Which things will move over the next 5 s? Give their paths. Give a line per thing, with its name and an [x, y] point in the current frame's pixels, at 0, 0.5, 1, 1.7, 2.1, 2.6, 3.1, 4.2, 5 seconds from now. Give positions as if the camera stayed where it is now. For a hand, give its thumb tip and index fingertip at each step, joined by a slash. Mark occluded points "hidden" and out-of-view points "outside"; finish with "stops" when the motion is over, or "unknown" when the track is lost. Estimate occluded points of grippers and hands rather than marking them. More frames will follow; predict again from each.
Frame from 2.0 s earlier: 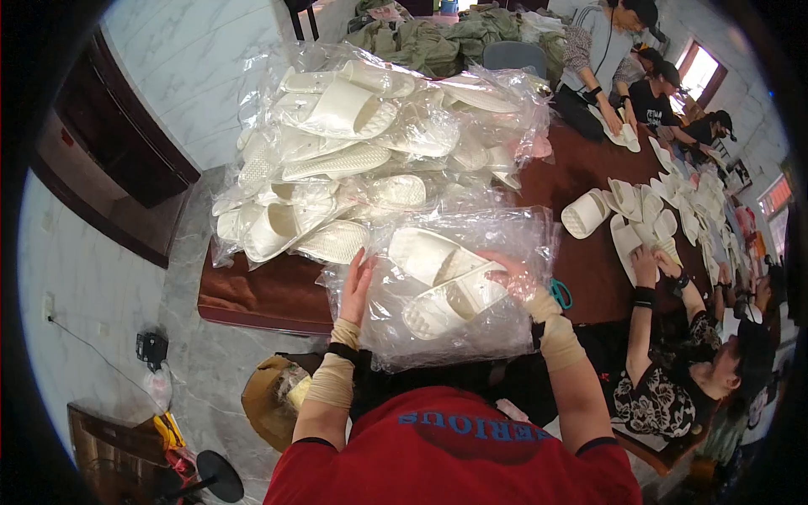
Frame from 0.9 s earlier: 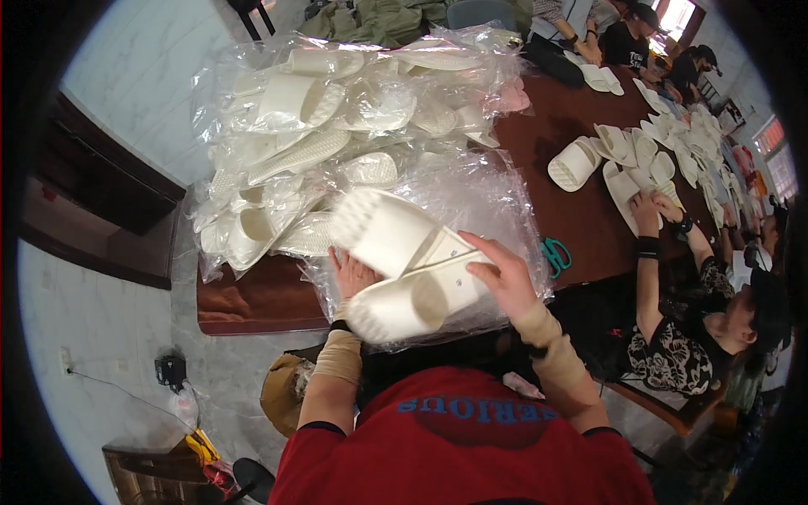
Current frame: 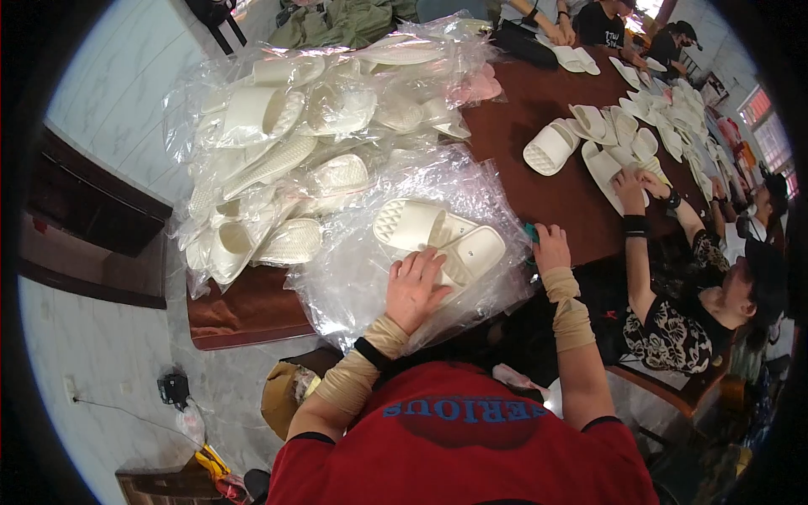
teal-handled scissors: [530, 232] [525, 233] [534, 234] [469, 254] [467, 253] [443, 246] [442, 241] [537, 232] [537, 232]
pair of white slippers: [438, 246] [422, 242] [417, 242] [409, 241] [410, 241] [408, 243] [408, 244] stops
left hand: [445, 286]/[441, 256] [380, 283]/[386, 248] [434, 263]/[424, 250] [423, 251]/[421, 247] [431, 257]/[433, 254] [432, 265]/[426, 262] [429, 256]/[427, 247] [248, 404]/[243, 402] [483, 335]/[479, 304]
right hand: [535, 245]/[538, 226] [528, 250]/[533, 223] [529, 241]/[538, 222] [468, 269]/[474, 235] [469, 267]/[469, 235] [452, 259]/[448, 228] [453, 255]/[452, 224] [552, 172]/[534, 169] [482, 192]/[468, 199]

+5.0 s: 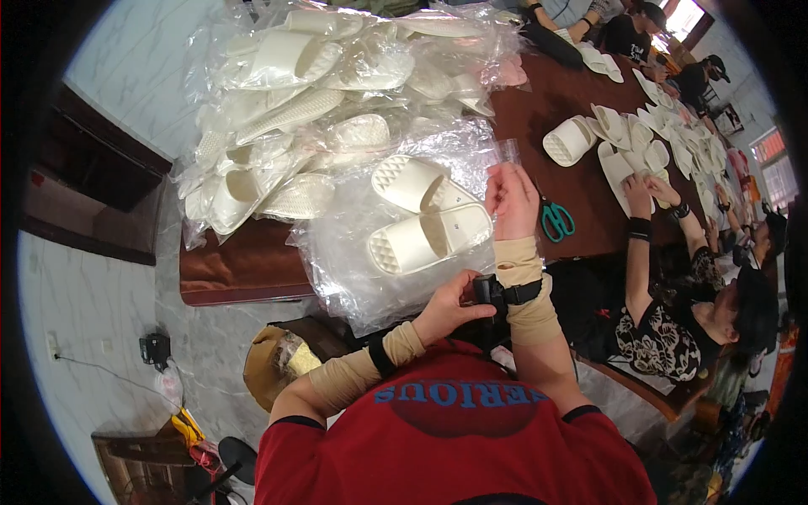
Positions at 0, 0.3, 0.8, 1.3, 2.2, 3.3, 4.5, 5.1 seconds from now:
pair of white slippers: [429, 216] [429, 216] [450, 217] [421, 198] [562, 133] stops
pair of white slippers: [246, 191] [246, 191] [246, 191] [246, 191] [246, 191] [420, 223] [430, 240] [429, 244]
clear plastic bag: [246, 193] [246, 193] [246, 193] [246, 193] [246, 193] [436, 221] [437, 235] [438, 236]
left hand: [490, 310]/[488, 280] [411, 259]/[413, 259] [383, 239]/[375, 217] [386, 241]/[383, 220] [334, 228]/[336, 221] [286, 250]/[299, 220] [373, 236]/[365, 210] [374, 234]/[364, 208]
right hand: [507, 167]/[492, 172] [436, 225]/[442, 225] [490, 239]/[485, 234] [445, 208]/[433, 205] [460, 241]/[445, 216] [466, 245]/[458, 222] [504, 227]/[505, 225] [471, 260]/[479, 250]

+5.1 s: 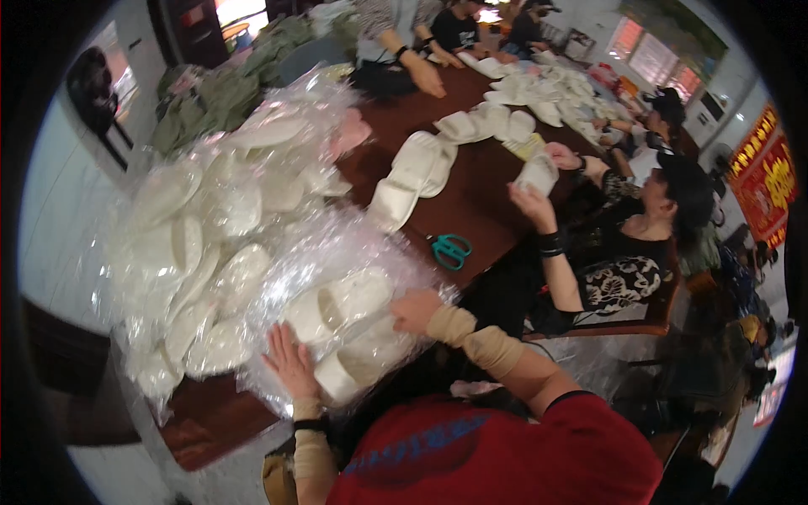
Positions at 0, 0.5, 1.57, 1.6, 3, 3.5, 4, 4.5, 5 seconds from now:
pair of white slippers: [351, 332] [350, 329] [344, 313] [340, 315] [389, 252] [405, 178] stops
clear plastic bag: [353, 322] [346, 321] [334, 319] [331, 321] [339, 325] [349, 310] stops
left hand: [303, 344]/[283, 326] [307, 344]/[283, 325] [295, 354]/[270, 336] [290, 359]/[267, 341] [287, 353]/[267, 336] [205, 399]/[133, 338] [202, 394]/[139, 326] [160, 337]/[99, 267] unknown
right hand: [394, 326]/[397, 313] [386, 296]/[394, 274] [385, 282]/[383, 255] [383, 282]/[380, 255] [436, 229]/[439, 218] [462, 215]/[432, 206] [359, 403]/[332, 388] [371, 362]/[349, 347] [507, 206]/[513, 198]

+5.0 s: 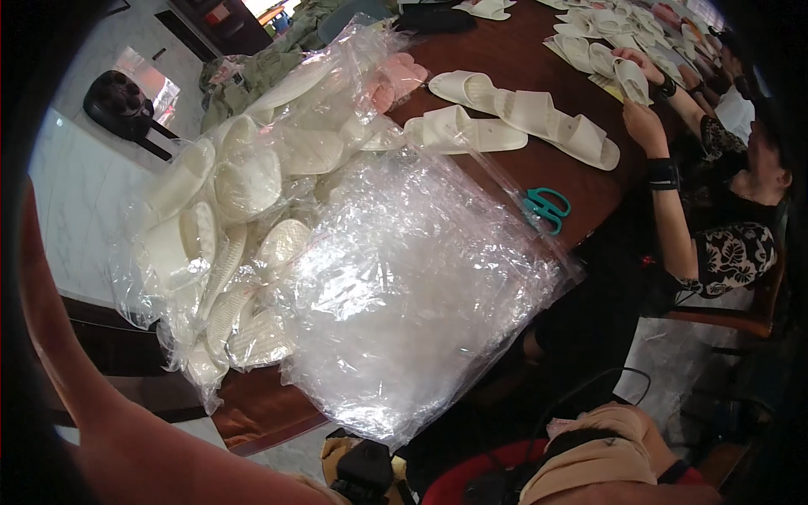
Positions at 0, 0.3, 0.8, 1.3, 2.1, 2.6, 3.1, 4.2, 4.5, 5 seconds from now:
pair of white slippers: [174, 250] [174, 250] [174, 250] [174, 250] [174, 250] [174, 250] [174, 250] [174, 250] [174, 250] [145, 222]
clear plastic bag: [170, 252] [170, 252] [170, 252] [170, 252] [170, 252] [170, 252] [170, 252] [170, 252] [170, 252] [138, 228]
right hand: [606, 143]/[612, 132] [610, 104]/[607, 94] [565, 87]/[563, 87] [581, 102]/[569, 92] [616, 124]/[594, 106] unknown

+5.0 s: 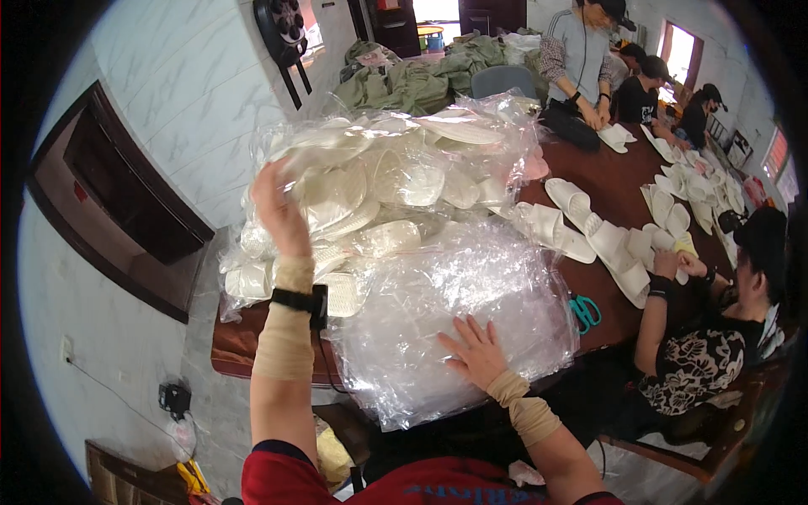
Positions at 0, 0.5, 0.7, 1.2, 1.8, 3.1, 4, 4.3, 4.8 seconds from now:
teal-handled scissors: [582, 311] [582, 311] [582, 311] [582, 311] [582, 311] [582, 311] [582, 311] [598, 306] [494, 347]
pair of white slippers: [335, 149] [445, 294] [452, 330] [464, 330] [464, 334] [485, 314] [496, 316] stops
clear plastic bag: [331, 149] [452, 296] [458, 323] [466, 326] [465, 327] [452, 330] [467, 325] stops
left hand: [295, 181]/[289, 161] [348, 251]/[350, 223] [346, 289]/[348, 264] [405, 330]/[401, 306] [408, 334]/[402, 309] [406, 331]/[401, 308] [445, 334]/[459, 316] [445, 331]/[452, 321] [435, 320]/[435, 315]
right hand: [449, 363]/[444, 335] [448, 351]/[446, 326] [451, 346]/[452, 322] [519, 357]/[514, 341] [509, 329]/[512, 291] [552, 322]/[557, 292] [588, 300]/[590, 285] [596, 315]/[599, 296] [500, 368]/[503, 328]

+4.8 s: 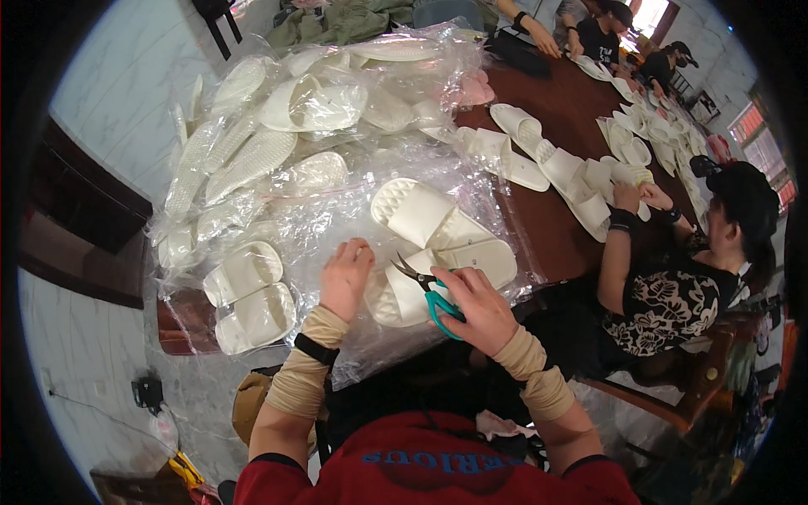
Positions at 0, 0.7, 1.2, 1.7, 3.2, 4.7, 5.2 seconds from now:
teal-handled scissors: [433, 293] [435, 275] [534, 234] [540, 241] stops
pair of white slippers: [439, 250] [439, 250] [439, 250] [444, 253] [509, 125] stops
pair of white slippers: [249, 295] [249, 295] [249, 295] [249, 295] [249, 295] [378, 244] [389, 239]
clear plastic bag: [239, 298] [239, 298] [239, 298] [239, 298] [239, 298] [387, 250] [394, 236]
left hand: [368, 263]/[368, 257] [297, 258]/[300, 253] [199, 424]/[202, 423] [324, 296]/[327, 266] [384, 254]/[381, 221] [305, 223]/[339, 210] [299, 225]/[338, 211]
right hand: [447, 313]/[444, 267] [446, 285]/[443, 250] [536, 234]/[542, 222] [434, 285]/[446, 264] [379, 225]/[371, 217] [457, 203]/[458, 200] [460, 200]/[459, 189]

